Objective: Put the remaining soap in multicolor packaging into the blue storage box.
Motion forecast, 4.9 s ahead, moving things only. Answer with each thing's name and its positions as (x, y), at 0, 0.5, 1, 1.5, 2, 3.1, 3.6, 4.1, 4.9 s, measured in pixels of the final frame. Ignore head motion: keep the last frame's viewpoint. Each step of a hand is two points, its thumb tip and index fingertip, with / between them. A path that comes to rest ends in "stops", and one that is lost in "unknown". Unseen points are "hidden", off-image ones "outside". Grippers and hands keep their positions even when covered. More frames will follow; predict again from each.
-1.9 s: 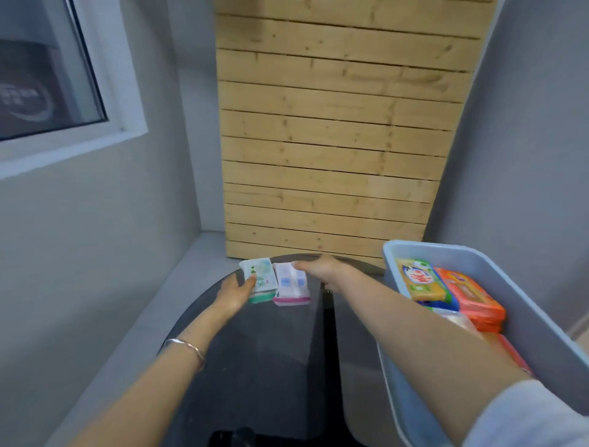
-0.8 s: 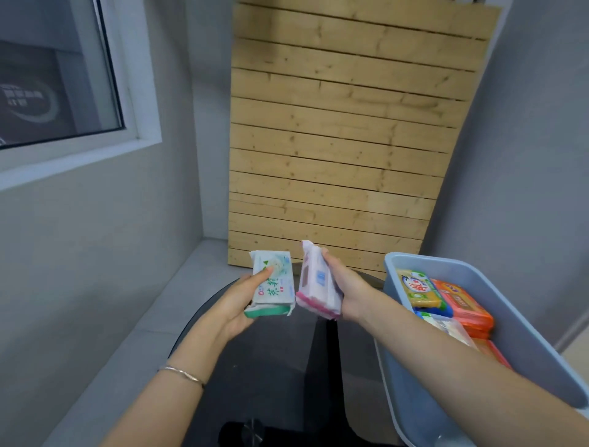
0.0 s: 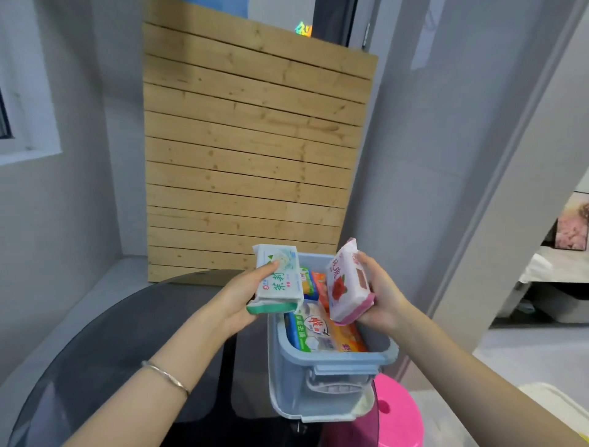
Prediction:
green and white soap pack: (277, 277) (291, 275) (293, 275) (326, 288) (313, 272) (206, 276) stops
pink rose soap pack: (348, 284) (351, 305) (355, 324) (231, 345) stops
blue storage box: (324, 341) (324, 341) (324, 341) (324, 341) (324, 341) (328, 327) (321, 311) (227, 327) (199, 340)
left hand: (283, 265)/(289, 269) (298, 264)/(303, 269) (301, 265)/(305, 269) (330, 273)/(333, 279) (313, 275)/(301, 253) (299, 270)/(294, 265) (287, 246)/(283, 242) (199, 262)/(200, 253) (189, 286)/(158, 266)
right hand: (346, 253)/(327, 267) (343, 281)/(337, 287) (345, 303)/(347, 304) (330, 259)/(325, 258) (319, 263)/(324, 260) unknown

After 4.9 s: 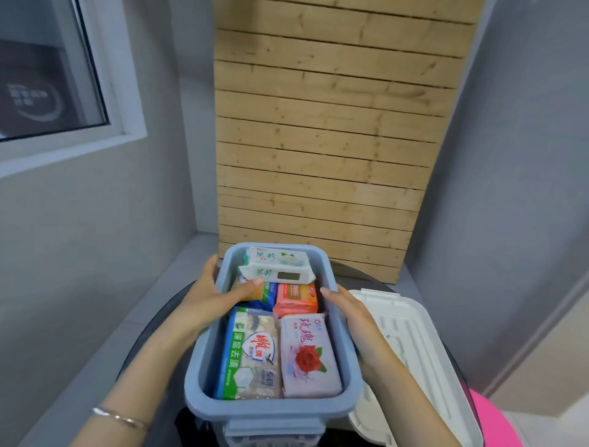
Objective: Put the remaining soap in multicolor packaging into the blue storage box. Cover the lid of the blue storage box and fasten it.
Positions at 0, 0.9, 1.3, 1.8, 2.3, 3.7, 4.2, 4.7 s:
blue storage box: (274, 343) (275, 348) (275, 348) (275, 348) (275, 348) (275, 348) (271, 404) (313, 378)
white box lid: (410, 369) (422, 378) (424, 378) (558, 282) (290, 165) (275, 318) (274, 324) (318, 307)
left hand: (263, 278)/(230, 252) (404, 330)/(351, 313) (407, 345)/(351, 326) (440, 237)/(425, 238) (254, 165)/(271, 166) (223, 283)/(221, 271) (227, 286)/(239, 298) (262, 296)/(273, 305)
right hand: (317, 290)/(311, 284) (445, 359)/(459, 348) (445, 373)/(434, 365) (568, 257)/(521, 248) (257, 228)/(278, 164) (329, 294)/(319, 282) (329, 294)/(317, 283) (383, 300)/(384, 301)

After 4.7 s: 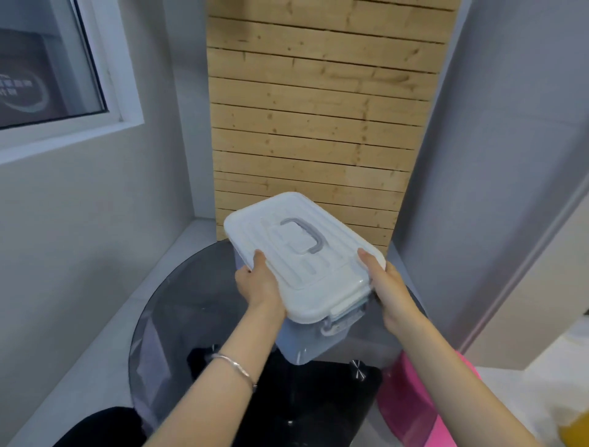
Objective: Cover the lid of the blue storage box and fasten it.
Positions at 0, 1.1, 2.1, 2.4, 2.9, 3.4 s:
blue storage box: (299, 309) (309, 284) (324, 295) stops
white box lid: (302, 251) (316, 238) (331, 250) (333, 249) (332, 250) (337, 251)
left hand: (258, 252)/(267, 259) (261, 220)/(263, 233) (259, 250)/(260, 235) (257, 252)/(258, 233) (262, 248)/(264, 243) (256, 242)/(254, 229)
right hand: (357, 251)/(361, 257) (382, 261)/(395, 252) (258, 218)/(252, 212) (257, 218)/(253, 211) (258, 225)/(253, 214) (257, 220)/(250, 214)

